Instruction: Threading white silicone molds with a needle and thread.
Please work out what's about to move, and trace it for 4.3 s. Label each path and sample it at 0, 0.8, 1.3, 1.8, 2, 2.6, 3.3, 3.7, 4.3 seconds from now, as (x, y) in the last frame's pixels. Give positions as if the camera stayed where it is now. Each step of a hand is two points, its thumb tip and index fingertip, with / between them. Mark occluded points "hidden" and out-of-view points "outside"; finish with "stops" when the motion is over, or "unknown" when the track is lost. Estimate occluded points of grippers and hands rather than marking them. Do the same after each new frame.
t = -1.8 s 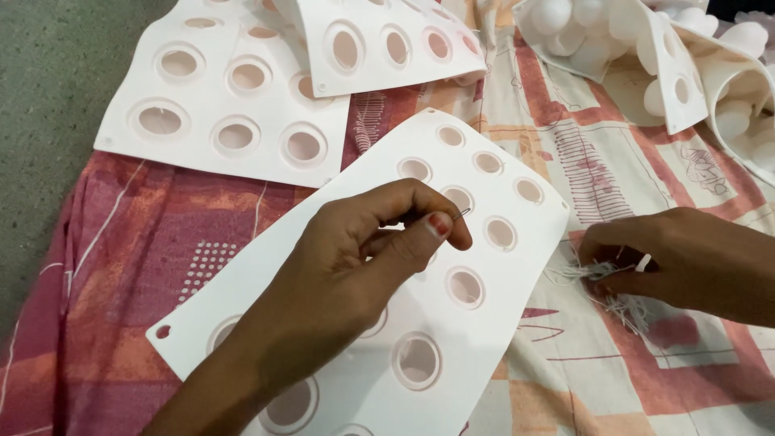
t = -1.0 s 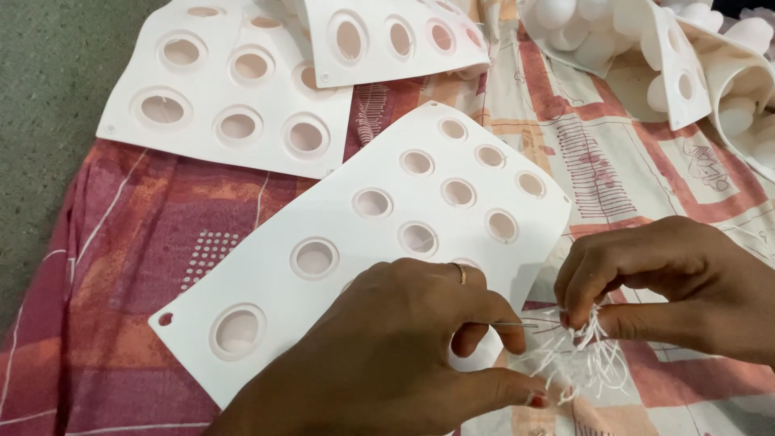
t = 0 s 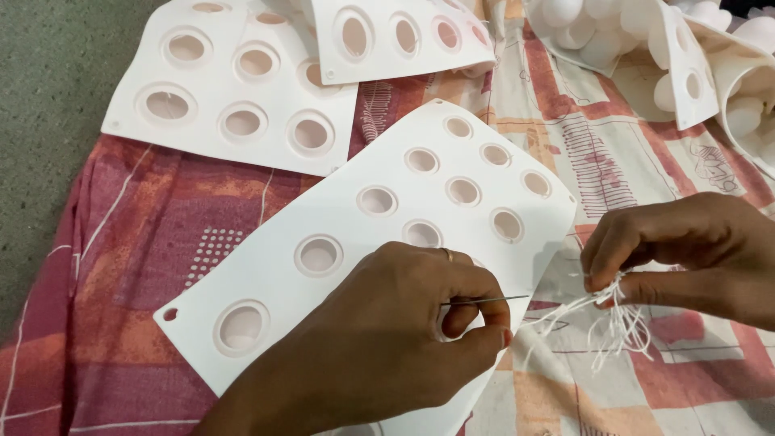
long metal needle: (484, 300) (486, 305) (488, 307) (486, 319) (486, 319) (498, 324) (481, 312) (480, 307) (473, 286)
bundle of white threads: (612, 317) (611, 285) (606, 318) (600, 310) (599, 308) (591, 322) (571, 308) (594, 279) (600, 254)
single short white thread: hidden hidden hidden hidden hidden hidden (526, 334) (529, 318) (533, 312)
left hand: (495, 338)/(490, 341) (494, 345)/(487, 343) (527, 378)/(500, 349) (513, 370)/(507, 366) (530, 364)/(508, 365) (552, 412)/(505, 360) (512, 363)/(504, 360) (500, 354)/(494, 357) (502, 327)/(491, 342)
right hand: (622, 295)/(605, 285) (631, 267)/(611, 253) (613, 292)/(600, 280) (610, 285)/(595, 272) (609, 283)/(596, 272) (601, 296)/(588, 283) (590, 287)/(573, 271) (604, 257)/(585, 244) (582, 339)/(553, 319)

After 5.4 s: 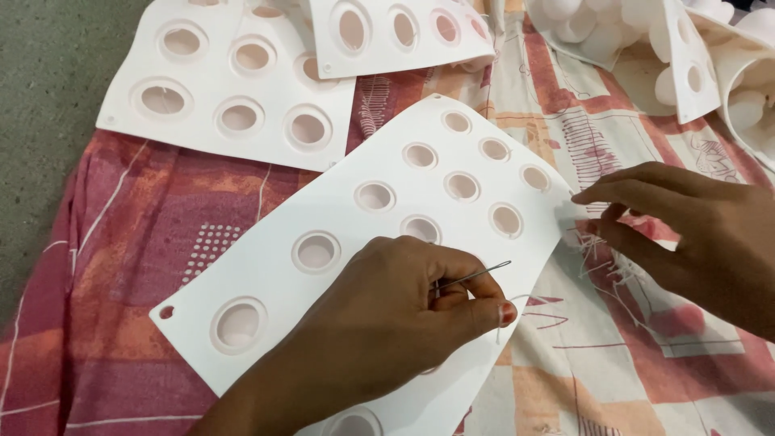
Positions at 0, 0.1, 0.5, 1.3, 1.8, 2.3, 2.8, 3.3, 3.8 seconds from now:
long metal needle: (472, 276) (473, 275) (482, 287) (483, 287) (478, 286) (477, 285) (506, 286) (508, 293) (521, 285)
single short white thread: (526, 299) (526, 298) (523, 311) (523, 311) (526, 311) (532, 332) (545, 337) (525, 296) (544, 279)
left hand: (501, 310)/(494, 330) (500, 311)/(492, 328) (503, 323)/(483, 333) (496, 329)/(490, 331) (496, 326)/(484, 333) (512, 319)/(492, 329) (483, 292)/(493, 328) (489, 305)/(497, 325) (501, 299)/(513, 296)
right hand: (592, 239)/(586, 208) (593, 245)/(583, 211) (536, 326)/(519, 296) (555, 307)/(540, 296) (543, 331)/(520, 282) (536, 319)/(525, 304) (542, 296)/(533, 306) (544, 286)/(535, 312) (557, 277)/(545, 270)

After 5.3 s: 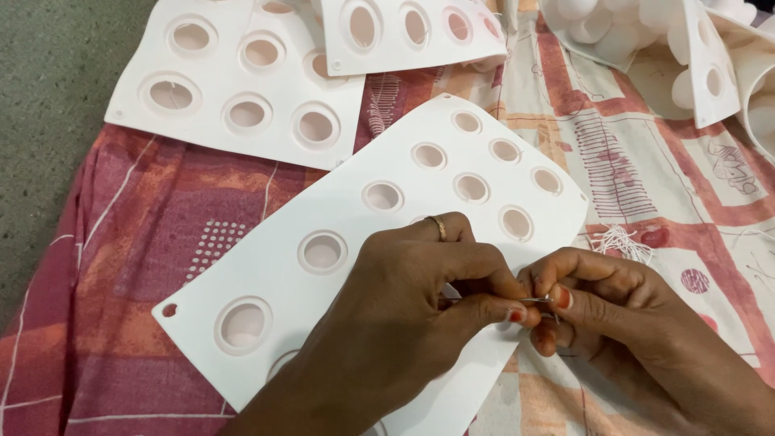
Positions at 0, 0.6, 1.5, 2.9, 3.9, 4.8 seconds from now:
long metal needle: (528, 299) (529, 298) (520, 308) hidden (484, 353) (448, 346)
single short white thread: (550, 303) (564, 289) (537, 308) hidden hidden hidden
left hand: (526, 317)/(519, 303) (520, 308)/(514, 302) (515, 317)/(503, 308) (284, 387)/(308, 334) (296, 281)/(294, 282) (309, 297)/(313, 275)
right hand: (562, 287)/(537, 301) (558, 302)/(536, 301) (563, 320)/(540, 283) unknown

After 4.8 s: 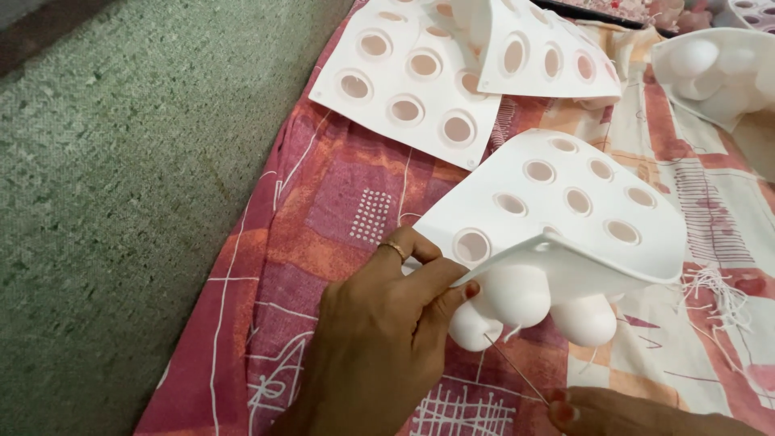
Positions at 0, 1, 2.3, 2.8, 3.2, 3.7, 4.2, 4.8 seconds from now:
white silicone mold with round cavities: (545, 236) (550, 256) (562, 259) stops
long metal needle: (517, 371) (449, 332) (527, 399) (547, 401) (561, 402) (575, 404) (563, 413) (566, 413)
left hand: (465, 286)/(463, 270) (445, 310)/(446, 298) outside/(514, 353) (519, 409)/(506, 352) (518, 409)/(501, 355) (478, 380)/(477, 363) (472, 381)/(460, 388) (474, 406)/(464, 395)
right hand: (666, 178)/(664, 171) (609, 397)/(612, 336) (558, 422)/(568, 408) unknown

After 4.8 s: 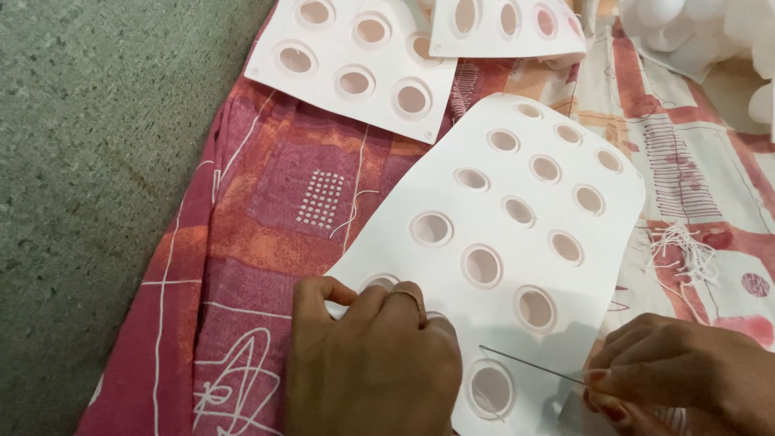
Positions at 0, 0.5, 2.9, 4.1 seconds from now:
white silicone mold with round cavities: (518, 216) (516, 217) (412, 203) (412, 203)
long metal needle: (535, 366) (531, 363) (758, 228) hidden
left hand: (434, 368)/(423, 358) (437, 335)/(421, 356) (495, 392)/(490, 352) (731, 359)/outside
right hand: (603, 408)/(600, 383) (596, 411)/(593, 405) outside (610, 116)/(586, 125)

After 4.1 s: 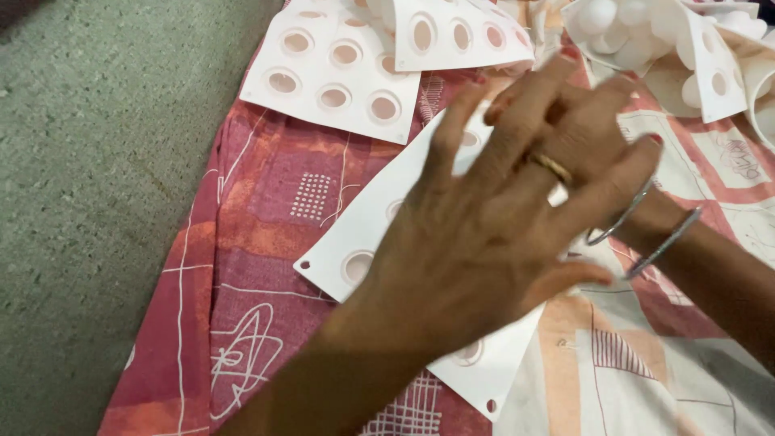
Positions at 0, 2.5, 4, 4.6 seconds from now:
long metal needle: hidden (617, 225) (476, 189) hidden
bundle of white threads: (614, 231) (614, 231) (578, 233) (546, 279)
left hand: (605, 284)/(643, 150) (386, 122)/(379, 115) (471, 201)/(481, 191) (522, 260)/(512, 253)
right hand: (508, 113)/(495, 122) (647, 203)/(640, 219) (601, 231)/(594, 219) (567, 271)/(561, 255)

